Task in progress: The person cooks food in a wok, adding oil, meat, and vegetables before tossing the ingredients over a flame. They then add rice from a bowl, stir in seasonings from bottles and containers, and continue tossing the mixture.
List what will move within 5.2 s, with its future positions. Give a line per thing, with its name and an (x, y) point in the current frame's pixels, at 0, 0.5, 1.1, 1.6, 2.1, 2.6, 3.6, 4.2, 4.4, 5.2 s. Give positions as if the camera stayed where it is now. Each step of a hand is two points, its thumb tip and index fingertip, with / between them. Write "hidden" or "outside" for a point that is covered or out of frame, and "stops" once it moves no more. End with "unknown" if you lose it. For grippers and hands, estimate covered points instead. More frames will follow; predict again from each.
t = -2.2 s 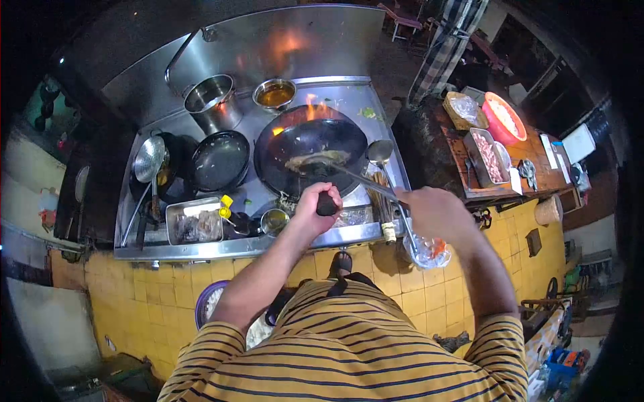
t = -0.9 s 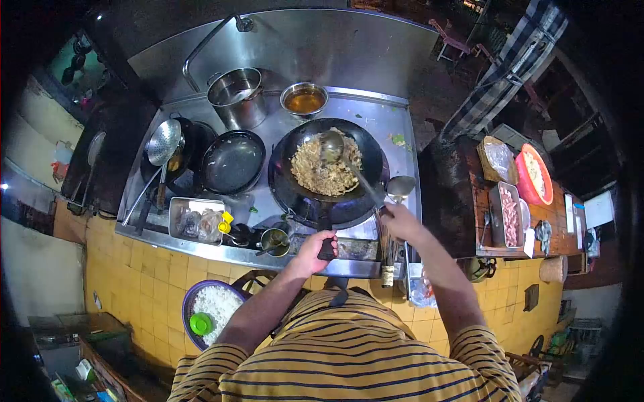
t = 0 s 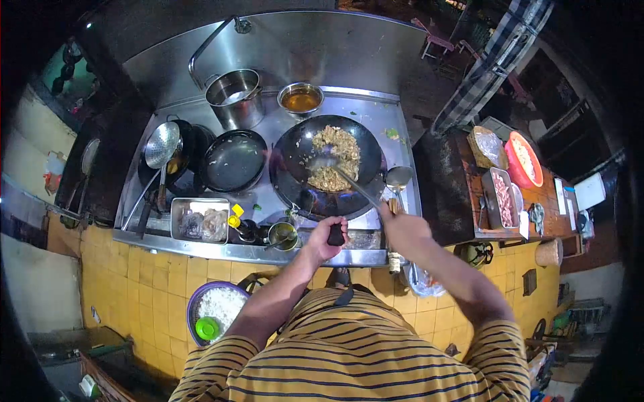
black wok with handle: (327, 160) (330, 177) (332, 179) (334, 168) (334, 154) (340, 170) (375, 191) (350, 172) (338, 159) (357, 167)
long-handled metal ladle: (354, 185) (387, 217) (373, 206) (398, 188) (379, 168) (395, 169) (413, 241) (393, 200) (405, 185) (403, 193)
left hand: (341, 218)/(343, 220) (339, 241)/(338, 244) (343, 254)/(341, 260) (340, 249)/(341, 249) (340, 222)/(342, 222) (337, 264)/(338, 266) (347, 247)/(352, 248) (343, 268)/(344, 270) (343, 237)/(344, 240) (336, 224)/(341, 223)
right hand: (398, 222)/(388, 204) (451, 259)/(436, 233) (418, 256)/(408, 228) (450, 238)/(443, 218) (413, 201)/(411, 202) (447, 212)/(441, 191) (433, 280)/(432, 273) (434, 241)/(427, 225) (450, 237)/(444, 214) (434, 228)/(427, 221)

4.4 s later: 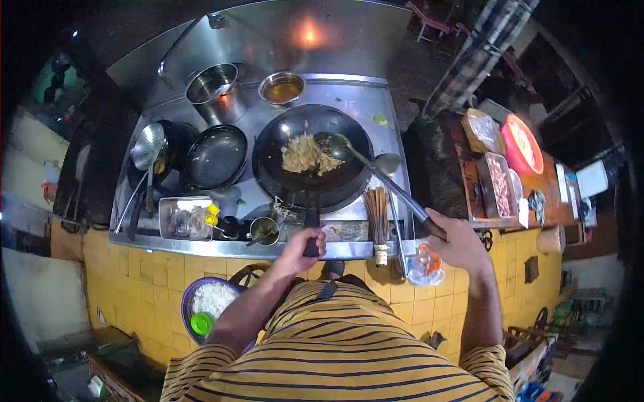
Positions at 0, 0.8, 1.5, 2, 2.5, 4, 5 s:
black wok with handle: (311, 151) (331, 158) (293, 181) (267, 183) (286, 187) (316, 155) (330, 160)
long-handled metal ladle: (380, 177) (381, 185) (329, 239) (317, 234) (326, 220) (336, 213) (342, 189)
left hand: (319, 233)/(320, 236) (311, 220)/(317, 218) (310, 261)/(310, 264) (308, 249)/(306, 253) (308, 252)/(304, 258) (311, 220)/(316, 217) (312, 216)/(317, 221)
right hand: (431, 234)/(425, 208) (417, 222)/(410, 214) (380, 298)/(378, 277) (358, 299)/(360, 269) (351, 276)/(357, 259) (344, 280)/(354, 266) (337, 237)/(338, 234)

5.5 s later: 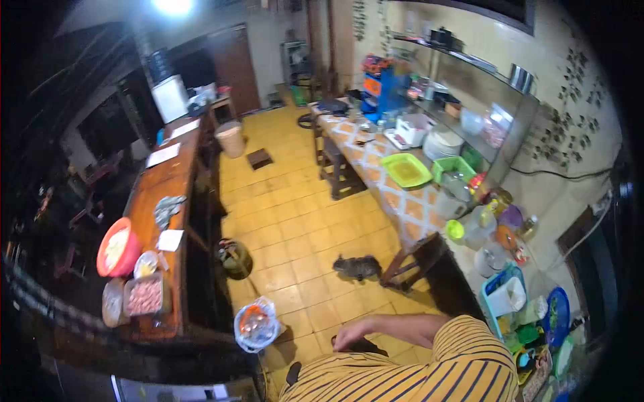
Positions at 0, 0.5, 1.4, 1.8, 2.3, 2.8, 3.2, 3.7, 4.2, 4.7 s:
clear plastic takeaway container: hidden hidden hidden hidden (484, 106) (364, 119) (269, 144) (178, 181) (156, 190) (156, 190)

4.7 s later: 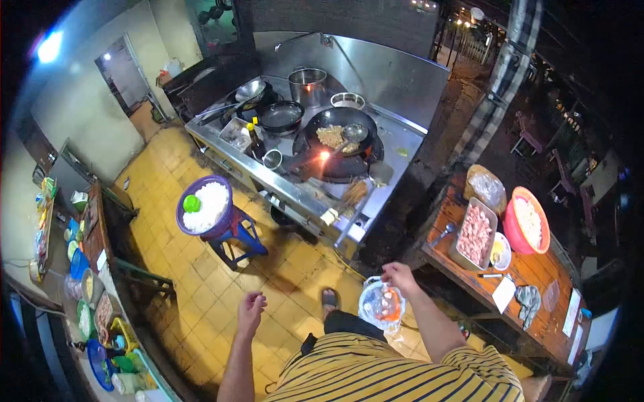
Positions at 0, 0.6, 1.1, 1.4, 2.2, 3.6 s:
black wok with handle: (340, 133) (340, 133) (341, 133) (336, 137) (418, 331) (559, 314)
long-handled metal ladle: (337, 151) (326, 134) (322, 131) (334, 140) (408, 377) (563, 366)
left hand: (261, 297)/(263, 297) (265, 165)/(272, 173) (303, 160)/(304, 163) (275, 168)/(279, 169) (296, 322)/(306, 321) (535, 374)/(536, 369)
right hand: (385, 267)/(383, 271) (315, 157)/(315, 159) (326, 171)/(335, 165) (317, 196)/(330, 185) outside (536, 401)/(545, 391)

